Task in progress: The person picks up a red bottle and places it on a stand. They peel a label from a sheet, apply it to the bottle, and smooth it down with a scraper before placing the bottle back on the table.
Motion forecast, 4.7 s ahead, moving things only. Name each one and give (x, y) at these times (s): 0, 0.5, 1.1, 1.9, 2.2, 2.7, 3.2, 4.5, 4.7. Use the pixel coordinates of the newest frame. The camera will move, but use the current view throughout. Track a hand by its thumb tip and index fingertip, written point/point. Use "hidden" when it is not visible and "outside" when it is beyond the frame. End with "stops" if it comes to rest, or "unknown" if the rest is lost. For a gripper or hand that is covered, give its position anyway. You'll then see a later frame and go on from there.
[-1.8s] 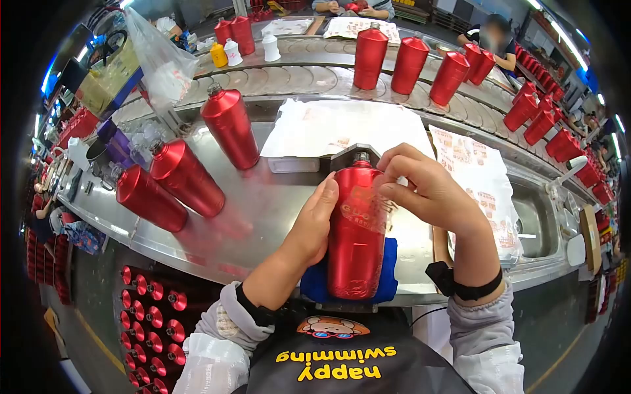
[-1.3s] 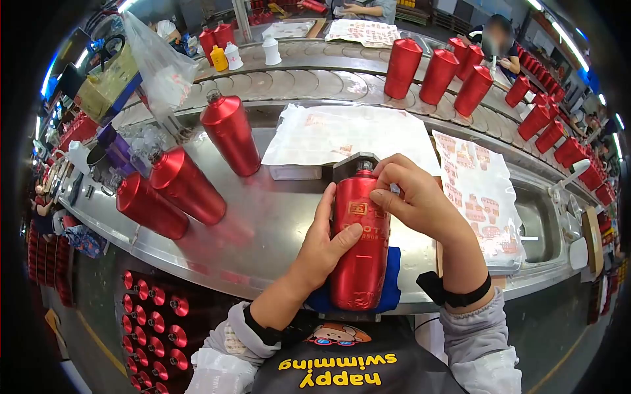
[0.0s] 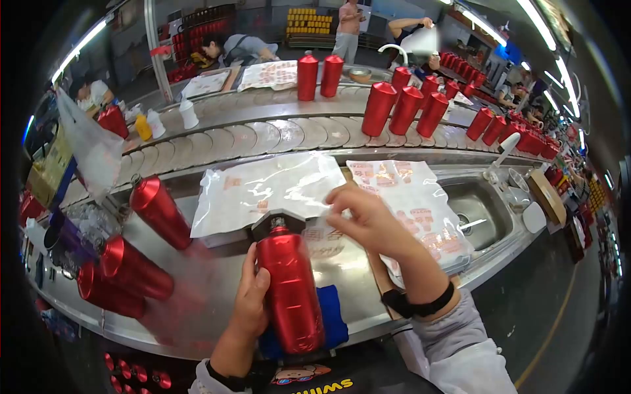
large gold GUOTAI decal label: (324, 237) (463, 223) (446, 224) (378, 228) (287, 275) (279, 269) stops
left hand: (262, 270)/(265, 242) (275, 270)/(279, 245) (278, 268)/(278, 243) (270, 264)/(276, 242) (241, 265)/(261, 242) (264, 273)/(252, 244) (259, 261)/(253, 238) (266, 261)/(251, 233) (266, 245)/(262, 229)
right hand: (328, 220)/(335, 216) (459, 210)/(464, 210) (461, 232)/(462, 226) (389, 222)/(398, 217) (290, 252)/(301, 248) (277, 248)/(288, 246) (273, 248)/(284, 242) (292, 272)/(298, 236) (295, 273)/(299, 237)

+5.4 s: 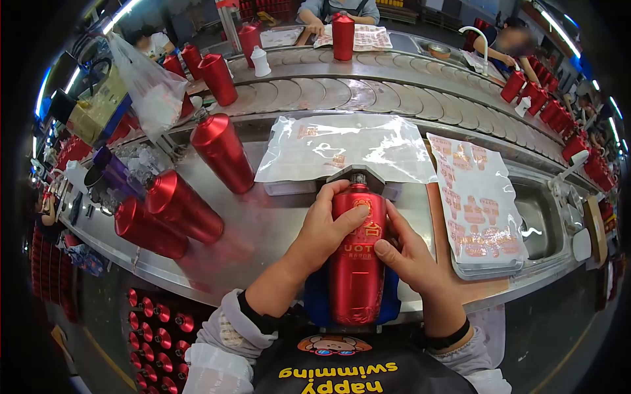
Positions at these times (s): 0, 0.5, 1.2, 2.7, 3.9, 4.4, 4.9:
right hand: (375, 244)/(383, 201) (376, 241)/(384, 202) (377, 244)/(384, 203) (379, 247)/(384, 202) (373, 246)/(382, 202) (377, 243)/(383, 202) (377, 223)/(381, 199)

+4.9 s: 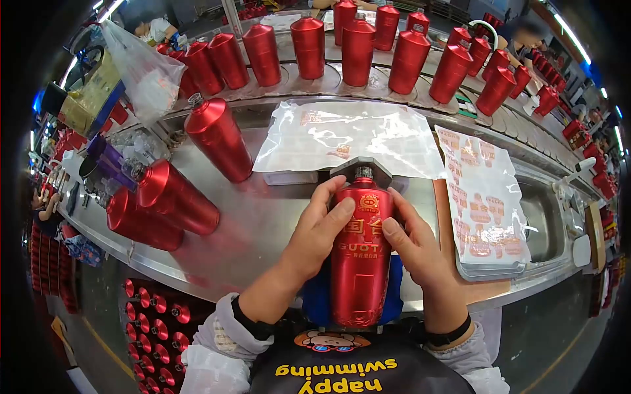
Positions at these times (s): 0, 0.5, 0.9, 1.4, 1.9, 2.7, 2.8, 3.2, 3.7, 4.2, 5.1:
large gold GUOTAI decal label: (364, 228) (365, 228) (367, 227) (366, 227) (366, 227) (367, 226) (367, 226) (366, 225) (376, 224) stops
left hand: (351, 202)/(346, 181) (355, 188)/(354, 176) (337, 200)/(346, 182) (344, 210)/(345, 184) (342, 211)/(345, 184) (358, 247)/(336, 192) (355, 244)/(336, 191) (336, 209)/(342, 188) (324, 212)/(337, 189) (329, 217)/(336, 191) (333, 221)/(331, 187)
right hand: (384, 222)/(387, 194) (388, 218)/(390, 192) (394, 219)/(387, 197) (391, 217)/(385, 193) (396, 220)/(388, 195) (386, 245)/(392, 195) (385, 245)/(391, 196) (382, 243)/(391, 195) (364, 227)/(389, 185) (359, 217)/(380, 184) (355, 218)/(377, 185)

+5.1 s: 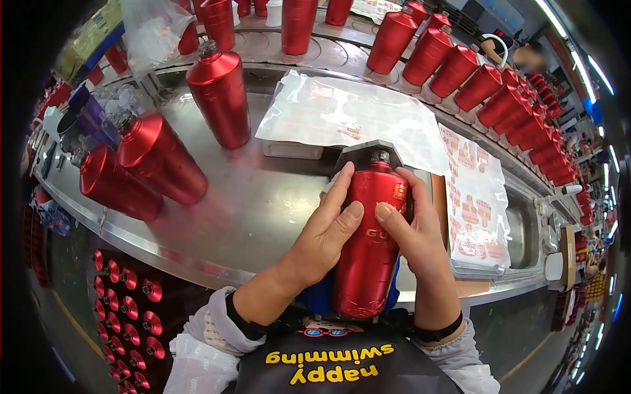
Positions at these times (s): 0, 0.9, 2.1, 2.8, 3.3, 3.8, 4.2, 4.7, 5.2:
large gold GUOTAI decal label: (391, 213) (379, 213) (381, 215) (377, 211) (383, 212) (396, 211) stops
yellow scraper card: hidden (434, 231) (411, 219) (412, 216) (403, 226) (412, 238) (428, 246) (455, 208) hidden
left hand: (356, 206)/(349, 169) (376, 203)/(359, 171) (381, 198)/(380, 143) (357, 309)/(362, 253) (355, 306)/(367, 254) (398, 270)/(411, 209) (403, 306)/(408, 268) (359, 270)/(372, 217) (310, 164)/(319, 133)
right hand: (378, 205)/(395, 173) (440, 213)/(448, 178) (419, 194)/(422, 180) (420, 207)/(427, 201) (413, 204)/(406, 202) (423, 223)/(417, 219) (440, 232)/(438, 230) (459, 188)/(459, 178) (383, 136)/(358, 132)

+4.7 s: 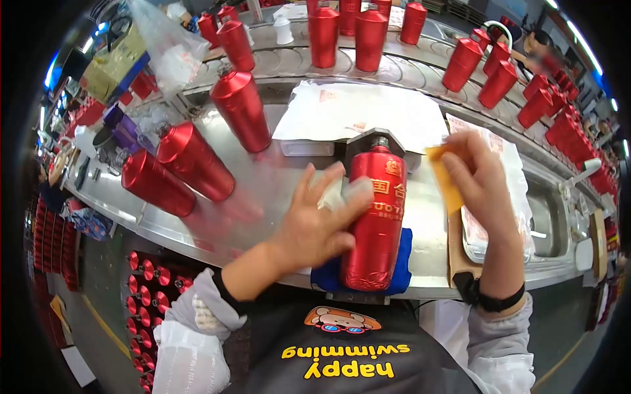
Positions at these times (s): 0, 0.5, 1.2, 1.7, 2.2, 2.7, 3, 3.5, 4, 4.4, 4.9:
yellow scraper card: (447, 178) hidden hidden hidden hidden hidden hidden (452, 228) hidden hidden hidden
small square decal label: hidden (374, 117) (387, 94) (386, 87) (409, 112) (454, 176) (435, 184) (426, 203) (426, 208) (429, 216) (421, 214)
left hand: (358, 240)/(367, 191) (321, 157)/(325, 130) (317, 157)/(323, 128) (316, 157)/(321, 129) (326, 159)/(329, 126) (435, 182)/(437, 161) (423, 191)/(420, 187) (419, 213)/(413, 205) (420, 219)/(412, 214) (421, 224)/(414, 217) (413, 222)/(407, 220)
right hand: (446, 157)/(445, 149) (386, 128)/(364, 127) (387, 86)/(393, 84) (387, 82)/(392, 79) (474, 164)/(477, 162) (467, 175)/(474, 169) (436, 209)/(435, 186) (431, 230)/(431, 221) (429, 242)/(429, 231) (427, 240)/(430, 229) (431, 240)/(430, 236)

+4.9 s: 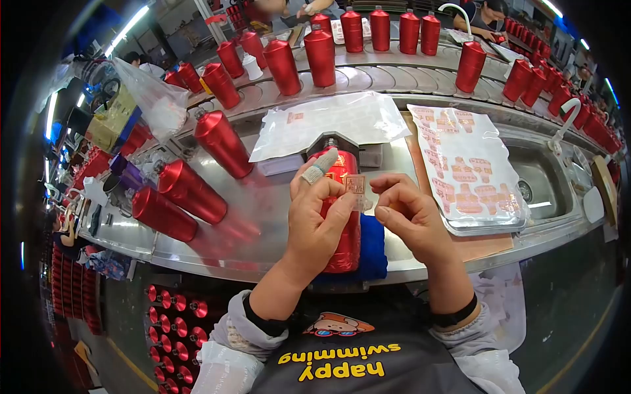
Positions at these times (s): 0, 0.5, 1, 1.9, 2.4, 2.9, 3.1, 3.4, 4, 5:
small square decal label: (357, 190) (403, 169) (453, 141) (331, 230) stops
left hand: (349, 198)/(346, 198) (352, 210)/(353, 201) (316, 206)/(304, 182) (331, 236)/(299, 187) (328, 218)/(300, 184) (324, 213)/(302, 181) (333, 227)/(299, 182) (330, 224)/(300, 180) (330, 216)/(301, 177) (338, 232)/(300, 179)
right hand: (377, 214)/(377, 210) (409, 166)/(416, 163) (451, 138)/(455, 136) (333, 223)/(342, 217) (339, 236)/(355, 221) (341, 237)/(356, 223) (341, 238)/(357, 222) stops

